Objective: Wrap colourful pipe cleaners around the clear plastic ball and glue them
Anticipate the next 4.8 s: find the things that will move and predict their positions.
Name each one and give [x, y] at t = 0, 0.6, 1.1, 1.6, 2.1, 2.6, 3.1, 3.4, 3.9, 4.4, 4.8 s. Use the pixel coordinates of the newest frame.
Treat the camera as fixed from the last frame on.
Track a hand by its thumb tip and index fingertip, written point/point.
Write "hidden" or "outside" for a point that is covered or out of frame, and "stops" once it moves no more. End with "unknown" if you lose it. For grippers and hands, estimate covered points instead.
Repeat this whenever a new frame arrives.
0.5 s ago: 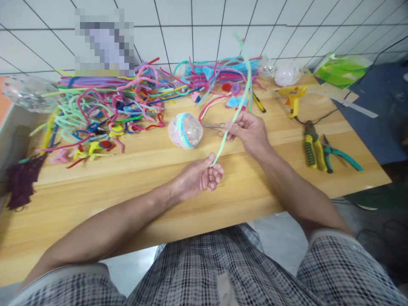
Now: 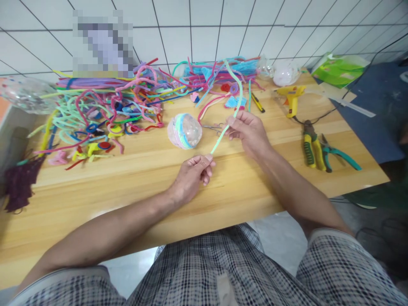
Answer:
light green pipe cleaner: [237, 110] [221, 125] [221, 124] [219, 124] [219, 124] [222, 121] [222, 124] [220, 124] [216, 145] [221, 151] [218, 167]
left hand: [219, 155]/[213, 167] [217, 151]/[222, 161] [216, 149]/[213, 163] [215, 161]/[219, 158] [220, 160]/[218, 163] [219, 169]/[216, 175] [220, 158]/[214, 172] [223, 163]/[220, 164] [222, 156]/[220, 164] [228, 164]/[223, 171] [208, 134]/[203, 142]
right hand: [221, 118]/[230, 125] [206, 141]/[212, 140] [205, 140]/[212, 140] [204, 139]/[214, 141] [206, 139]/[213, 140] [208, 133]/[216, 137] [208, 134]/[216, 137] [208, 135]/[215, 137] [210, 135]/[212, 135] [216, 133]/[214, 134] [206, 164]/[207, 166]

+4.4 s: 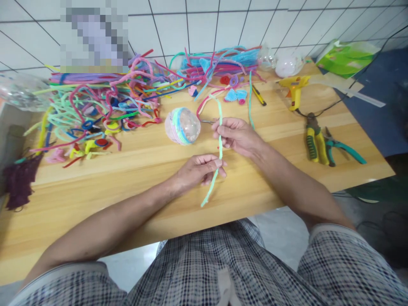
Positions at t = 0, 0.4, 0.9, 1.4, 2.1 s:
light green pipe cleaner: [221, 146] [217, 163] [221, 151] [225, 156] [235, 158]
left hand: [228, 160]/[223, 167] [206, 128]/[201, 137] [194, 119]/[196, 121] [190, 112]/[184, 129] [198, 119]/[189, 138]
right hand: [215, 127]/[213, 129] [205, 160]/[206, 162] [210, 145]/[210, 153] [208, 150]/[210, 156] [209, 149]/[210, 155]

